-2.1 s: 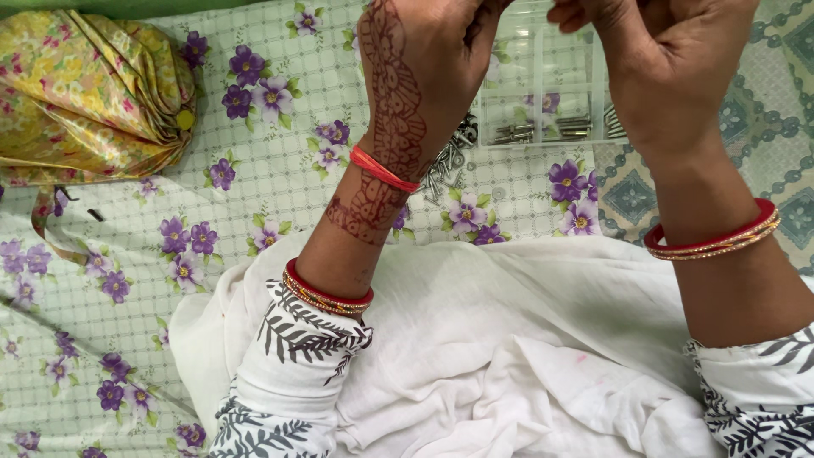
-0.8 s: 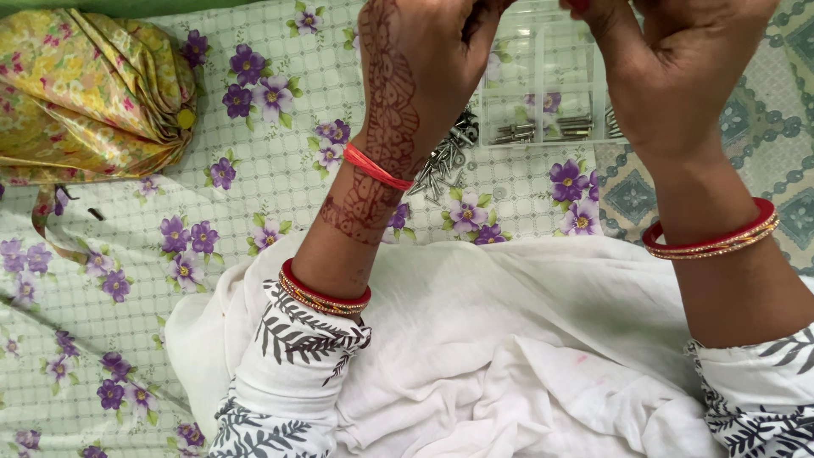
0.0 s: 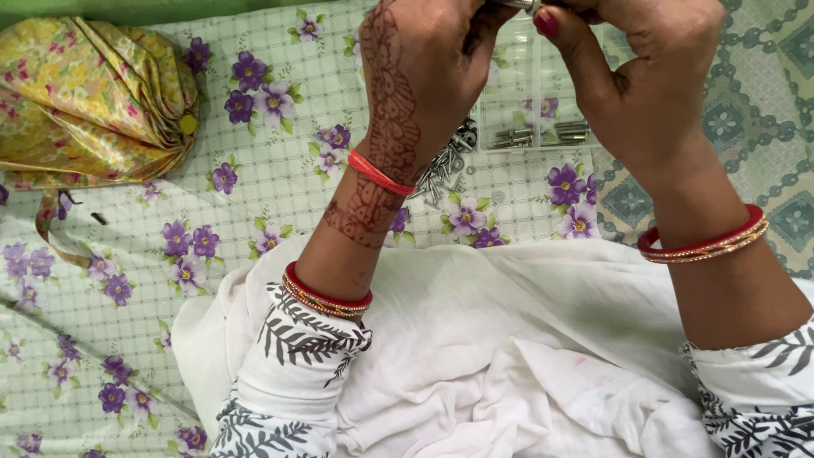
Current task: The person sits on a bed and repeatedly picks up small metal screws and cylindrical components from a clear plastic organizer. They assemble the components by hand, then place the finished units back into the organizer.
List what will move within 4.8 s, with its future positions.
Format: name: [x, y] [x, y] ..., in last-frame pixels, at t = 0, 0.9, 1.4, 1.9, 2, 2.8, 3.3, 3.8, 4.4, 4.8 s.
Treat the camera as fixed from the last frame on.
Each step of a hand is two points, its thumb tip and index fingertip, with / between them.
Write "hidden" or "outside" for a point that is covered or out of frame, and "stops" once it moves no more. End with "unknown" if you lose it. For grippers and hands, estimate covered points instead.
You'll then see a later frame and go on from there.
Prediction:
long silver screw: [515, 4] [519, 84] [506, 108] [504, 115] hidden hidden hidden hidden hidden hidden
left hand: [506, 5]/outside [400, 70]/[404, 66] [393, 114]/[386, 108] [401, 108]/[388, 106] [407, 113]/[390, 109] [418, 119]/[402, 112] outside outside outside outside
right hand: [544, 67]/[550, 61] [535, 83]/[534, 77] [517, 104]/[517, 102] [526, 109]/[521, 109] [526, 105]/[518, 103] [588, 7]/outside [546, 7]/outside outside outside outside

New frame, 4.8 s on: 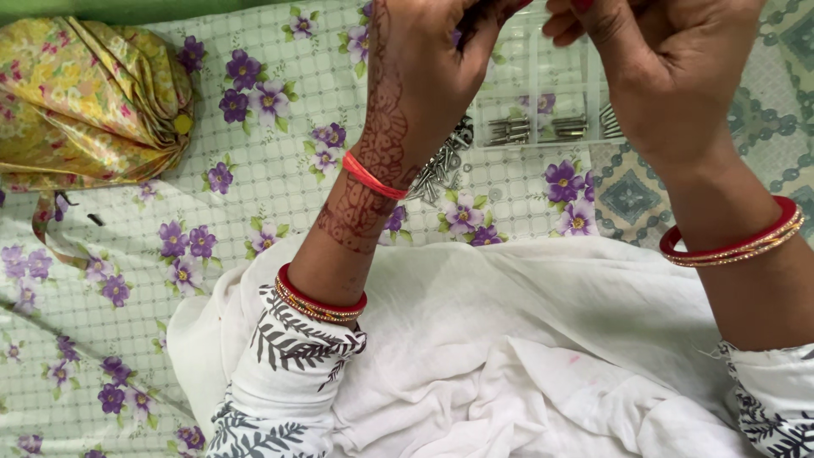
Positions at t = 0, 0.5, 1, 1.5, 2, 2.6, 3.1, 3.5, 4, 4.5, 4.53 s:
left hand: outside [522, 3]/outside [527, 5]/outside [526, 5]/outside [529, 10]/outside [530, 7]/outside [524, 3]/outside [519, 3]/outside outside outside outside
right hand: [588, 4]/[576, 8] [577, 16]/[578, 1] [570, 6]/outside [565, 13]/outside [565, 9]/outside [570, 22]/[572, 1] [572, 19]/[578, 12] [583, 19]/[581, 7] [579, 12]/[579, 1] [579, 10]/outside [579, 11]/outside

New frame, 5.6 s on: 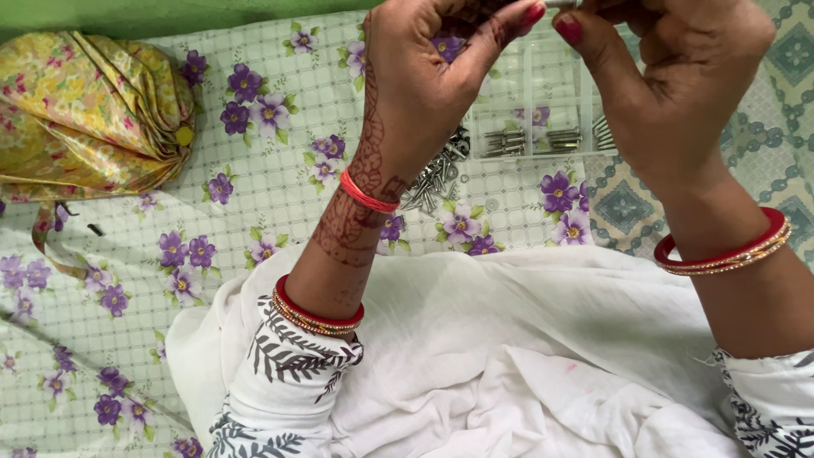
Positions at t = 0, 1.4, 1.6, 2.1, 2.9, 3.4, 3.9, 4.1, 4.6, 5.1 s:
right hand: [572, 21]/[588, 8] [572, 28]/[587, 7] [579, 26]/[590, 9] [577, 23]/[581, 12] [569, 29]/[569, 4] [563, 21]/[567, 1] [556, 18]/[570, 3] [565, 28]/[567, 2] [567, 16]/outside [564, 23]/outside

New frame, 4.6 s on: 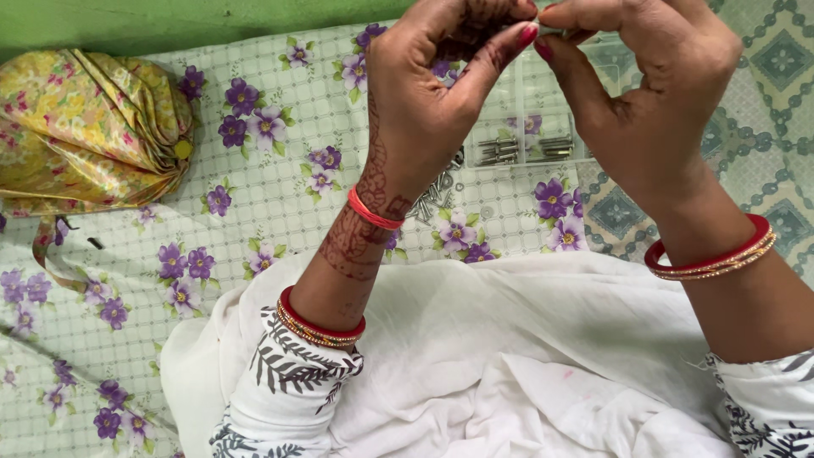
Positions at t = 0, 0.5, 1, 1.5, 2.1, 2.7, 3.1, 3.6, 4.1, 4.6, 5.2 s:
left hand: [515, 33]/[517, 14] [509, 31]/[511, 13] [508, 32]/[510, 15] [512, 35]/[514, 12] [506, 36]/[511, 24] [517, 32]/[517, 22] [512, 34]/[510, 25] [516, 35]/[517, 21] [390, 114]/[387, 117] [392, 152]/[387, 143] [383, 155]/[371, 148]
right hand: [550, 38]/[557, 22] [547, 44]/[558, 18] [556, 39]/[560, 20] [554, 44]/[560, 18] [548, 48]/[547, 30] [554, 34]/[554, 20] [549, 47]/[550, 29] [545, 67]/[544, 60] [573, 107]/[572, 98] [562, 120]/[561, 119] [553, 94]/[557, 83]

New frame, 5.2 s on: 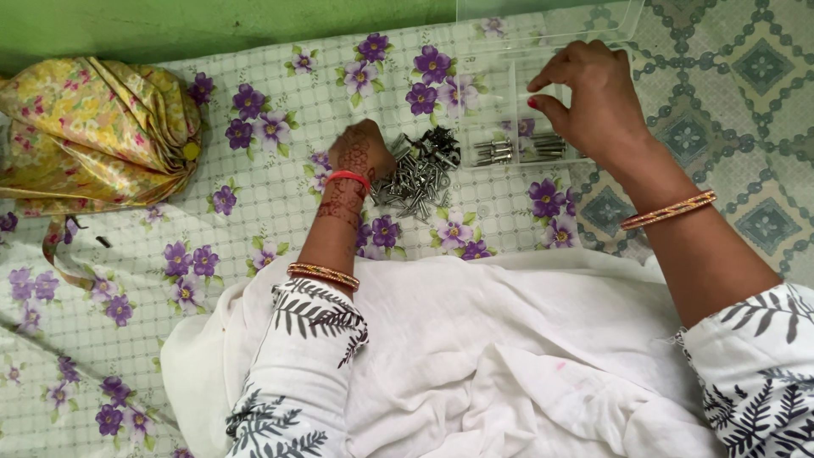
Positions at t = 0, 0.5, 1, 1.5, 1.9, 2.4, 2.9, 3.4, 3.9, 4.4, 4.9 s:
long silver screw: hidden [478, 68] [500, 47] [519, 37] [500, 36] [502, 32] [510, 26] [514, 26] [509, 38] stops
left hand: [382, 162]/[371, 155] [473, 66]/[478, 57] [488, 46]/[498, 32] [486, 47]/[495, 30] [490, 42]/[498, 21] [489, 38]/[496, 16] [488, 39]/[487, 17] [488, 38]/[494, 15] [501, 47]/[496, 28] stops
right hand: [536, 103]/[539, 93] [501, 80]/[493, 61] [530, 42]/[523, 39] [526, 42]/[531, 33] [534, 35]/[533, 30] [541, 38]/[538, 31] [548, 40]/[549, 33] [551, 35]/[542, 35] [536, 47]/[534, 30] [536, 46]/[536, 32] [533, 45]/[538, 37]

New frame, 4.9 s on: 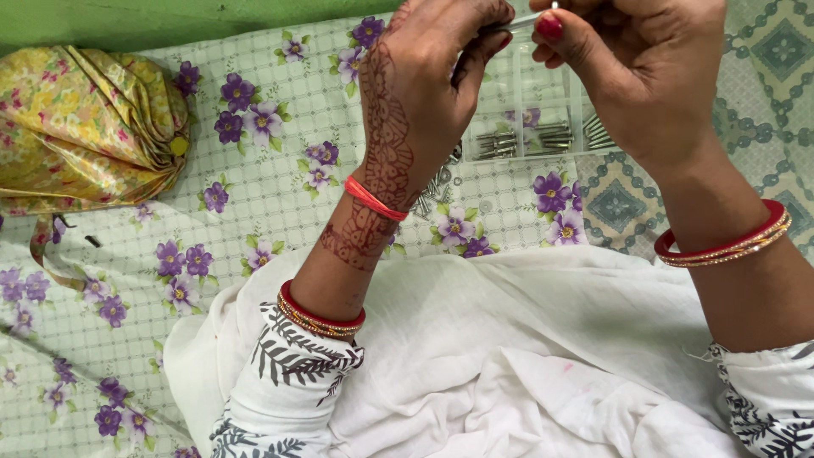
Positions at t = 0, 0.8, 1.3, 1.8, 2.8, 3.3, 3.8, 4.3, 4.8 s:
left hand: [505, 31]/[499, 11] [508, 33]/[503, 7] [506, 31]/outside [502, 34]/[515, 0] [502, 38]/[510, 15] [500, 26]/outside [508, 26]/[513, 4] [507, 21]/outside [512, 19]/outside
right hand: [546, 29]/[552, 20] [548, 31]/[546, 18] [550, 26]/[550, 16] [547, 23]/[549, 15] [544, 36]/[540, 24] [552, 31]/[551, 20] [559, 21]/[565, 3] [556, 20]/[554, 9] [554, 24]/[554, 6]

